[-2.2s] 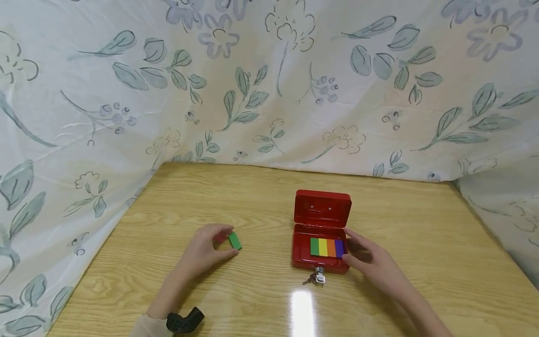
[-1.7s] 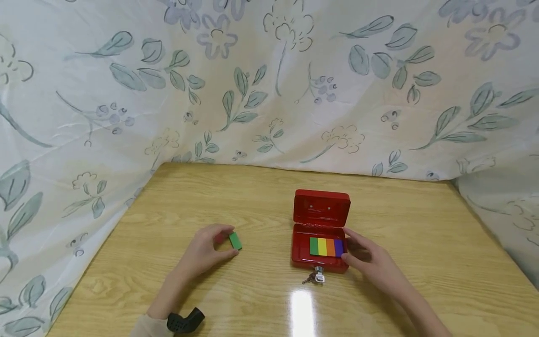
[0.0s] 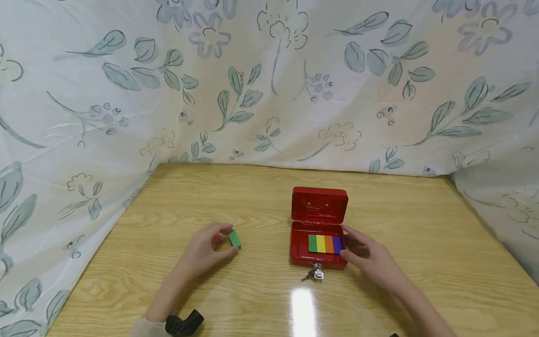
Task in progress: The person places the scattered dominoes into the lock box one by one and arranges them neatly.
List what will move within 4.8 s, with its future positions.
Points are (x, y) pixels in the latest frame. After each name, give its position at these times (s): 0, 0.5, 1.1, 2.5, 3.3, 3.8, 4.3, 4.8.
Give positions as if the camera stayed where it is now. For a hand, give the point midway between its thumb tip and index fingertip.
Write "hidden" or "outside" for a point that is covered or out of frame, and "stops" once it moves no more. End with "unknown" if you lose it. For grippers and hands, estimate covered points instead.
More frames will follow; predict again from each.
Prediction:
green domino: (234, 239) (235, 239) (236, 240) (239, 242) (251, 245) (269, 247) (289, 239) (300, 236)
left hand: (236, 240) (235, 240) (237, 242) (242, 244) (252, 248) (271, 250) (292, 242) (304, 239)

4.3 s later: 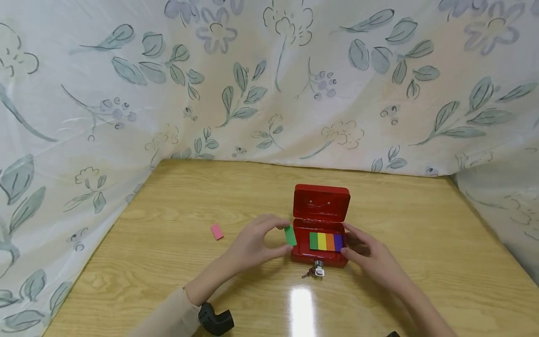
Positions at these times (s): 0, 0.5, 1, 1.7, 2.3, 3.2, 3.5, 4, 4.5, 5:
green domino: (291, 236) (302, 233) (303, 236) stops
left hand: (293, 239) (305, 236) (306, 238) stops

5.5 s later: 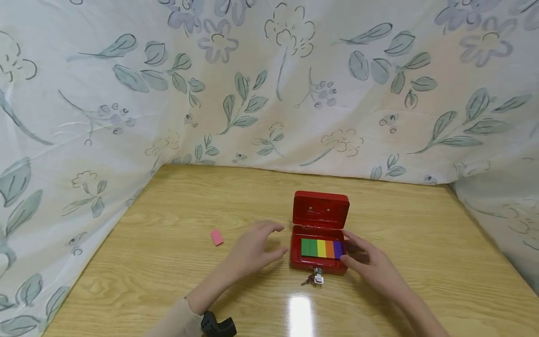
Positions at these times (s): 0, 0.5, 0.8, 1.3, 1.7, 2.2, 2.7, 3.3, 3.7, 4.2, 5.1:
left hand: (287, 239) (241, 237) (227, 235) (222, 236) stops

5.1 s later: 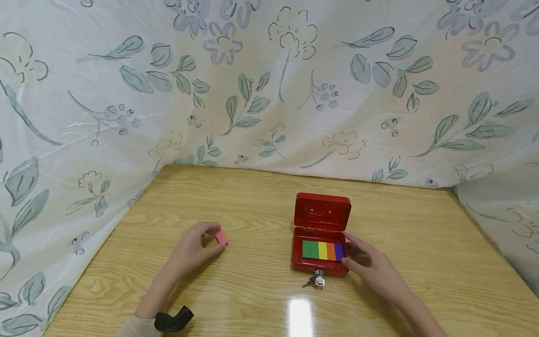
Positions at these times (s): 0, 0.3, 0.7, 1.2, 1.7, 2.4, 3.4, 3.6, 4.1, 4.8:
pink domino: (221, 238) (223, 239) (224, 239) (225, 237) (226, 236) (231, 239) (264, 251) (272, 247) (294, 246) (301, 244)
left hand: (223, 238) (225, 239) (226, 239) (227, 237) (228, 238) (233, 239) (267, 253) (275, 251) (297, 249) (305, 247)

